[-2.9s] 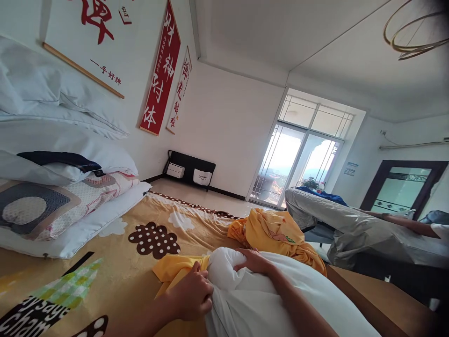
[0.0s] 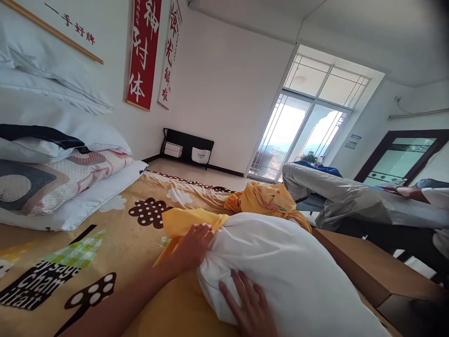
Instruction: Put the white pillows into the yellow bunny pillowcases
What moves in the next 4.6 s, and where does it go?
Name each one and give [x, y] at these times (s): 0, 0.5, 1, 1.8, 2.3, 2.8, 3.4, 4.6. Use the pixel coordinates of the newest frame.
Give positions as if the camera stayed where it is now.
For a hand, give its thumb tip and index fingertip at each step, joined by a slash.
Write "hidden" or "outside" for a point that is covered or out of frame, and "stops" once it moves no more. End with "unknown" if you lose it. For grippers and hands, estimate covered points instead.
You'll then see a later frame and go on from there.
white pillow with navy stripe: [281, 271] [287, 256] [283, 237] [283, 272] [257, 263] [275, 265] [305, 268] [265, 264]
yellow bunny pillowcase: [179, 257] [181, 282] [198, 279] [186, 277] [173, 251] [175, 252] [167, 235] [146, 225]
left hand: [205, 242]/[213, 236] [199, 244]/[194, 248] [208, 254]/[199, 252] [222, 256]/[210, 260] [205, 267]/[198, 271] [203, 235]/[211, 220] [228, 207]/[229, 206] [195, 216]/[207, 213]
right hand: [237, 305]/[218, 285] [223, 254]/[210, 247] [215, 225]/[203, 230] [194, 282]/[192, 274] [236, 225]/[230, 216] unknown

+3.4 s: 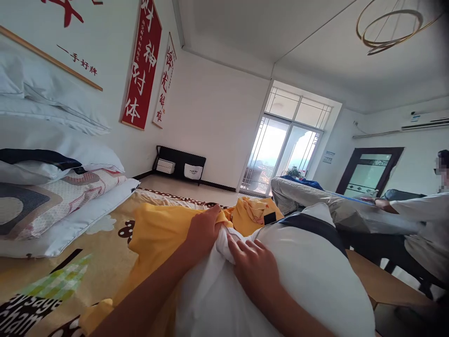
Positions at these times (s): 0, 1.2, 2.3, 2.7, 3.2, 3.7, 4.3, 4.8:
white pillow with navy stripe: [288, 276] [254, 276] [250, 283] [243, 277] [241, 274] [244, 274] [243, 279] [247, 272]
yellow bunny pillowcase: [161, 253] [142, 243] [150, 241] [149, 233] [152, 237] [158, 231] [165, 234] [176, 243]
left hand: [219, 222]/[220, 221] [189, 232]/[200, 229] [225, 229]/[221, 238] [196, 233]/[198, 228] [220, 214]/[219, 213] [215, 230]/[217, 224] [231, 248]/[231, 244] [163, 204]/[156, 207]
right hand: [240, 253]/[224, 238] [213, 264]/[212, 242] [205, 250]/[199, 246] [230, 238]/[230, 224] [224, 260]/[212, 248] [226, 244]/[222, 236] [231, 237]/[226, 233] [235, 244]/[239, 247]

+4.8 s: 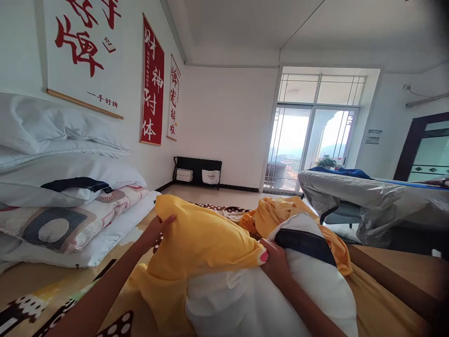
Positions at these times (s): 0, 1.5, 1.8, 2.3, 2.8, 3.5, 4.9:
white pillow with navy stripe: [274, 286] [310, 311] [304, 306] [296, 307] [289, 310] [287, 303] [287, 310]
yellow bunny pillowcase: [193, 253] [202, 279] [204, 273] [208, 268] [207, 265] [210, 262] [214, 266]
left hand: [176, 214]/[172, 217] [167, 219]/[168, 225] [153, 225]/[159, 220] [183, 224]/[182, 236] [165, 228]/[169, 227] [171, 224]/[174, 229] [200, 205]/[197, 208]
right hand: [257, 252]/[261, 255] [212, 240]/[216, 242] [230, 217]/[239, 231] [245, 211]/[244, 218] [240, 215]/[253, 229] [242, 216]/[255, 231] [242, 229]/[245, 238]

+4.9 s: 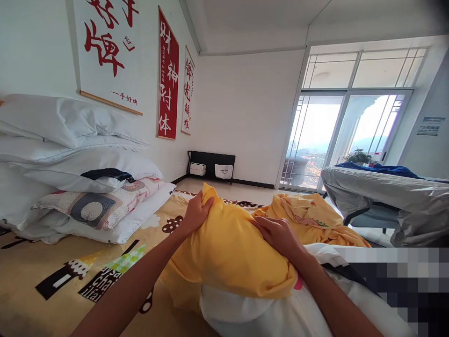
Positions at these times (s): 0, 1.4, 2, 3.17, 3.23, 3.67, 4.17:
white pillow with navy stripe: [295, 300] [277, 279] [270, 265] [260, 267] [260, 268] [269, 264] hidden
yellow bunny pillowcase: [224, 253] [190, 251] [183, 246] [172, 247] [172, 248] [178, 254] [182, 272]
left hand: [212, 197]/[209, 200] [181, 182]/[179, 186] [211, 275]/[210, 271] [203, 282]/[201, 274] [197, 274]/[196, 274] [227, 258]/[225, 262] [206, 261]/[215, 243]
right hand: [253, 221]/[256, 230] [283, 236]/[285, 224] [244, 294]/[228, 272] [236, 301]/[215, 272] [245, 301]/[219, 263] [219, 259]/[219, 260] unknown

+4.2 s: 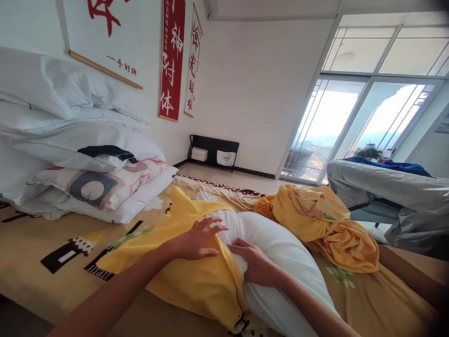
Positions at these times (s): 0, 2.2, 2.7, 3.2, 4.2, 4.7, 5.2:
white pillow with navy stripe: hidden [300, 256] [303, 241] [281, 263] [289, 279] [268, 282] [282, 298]
yellow bunny pillowcase: [189, 257] [209, 250] [210, 242] [187, 272] [173, 230] [184, 232] [182, 223]
left hand: [216, 249]/[224, 231] [163, 222]/[167, 217] unknown

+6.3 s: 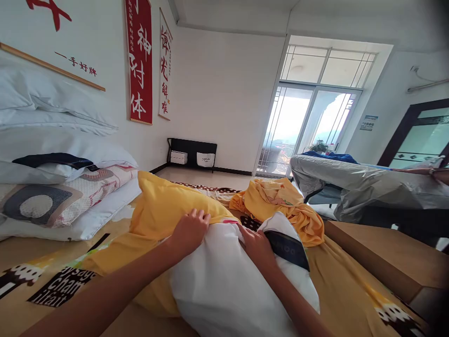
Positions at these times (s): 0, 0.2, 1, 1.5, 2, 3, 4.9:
white pillow with navy stripe: [242, 276] [243, 271] [239, 266] [239, 262] [244, 258] [246, 254] [239, 238]
yellow bunny pillowcase: [158, 229] [156, 231] [158, 229] [159, 232] [156, 232] [157, 235] [151, 239]
left hand: [200, 223]/[204, 223] [203, 223]/[203, 225] [199, 230]/[201, 232] [196, 215]/[196, 219] [194, 248]/[194, 245] [202, 296]/[196, 287] [212, 250]/[205, 256]
right hand: [239, 236]/[234, 224] [245, 234]/[242, 220] [218, 240]/[219, 227] [219, 296]/[213, 267] [226, 260]/[213, 248] [213, 266]/[204, 258] [255, 216]/[258, 216]

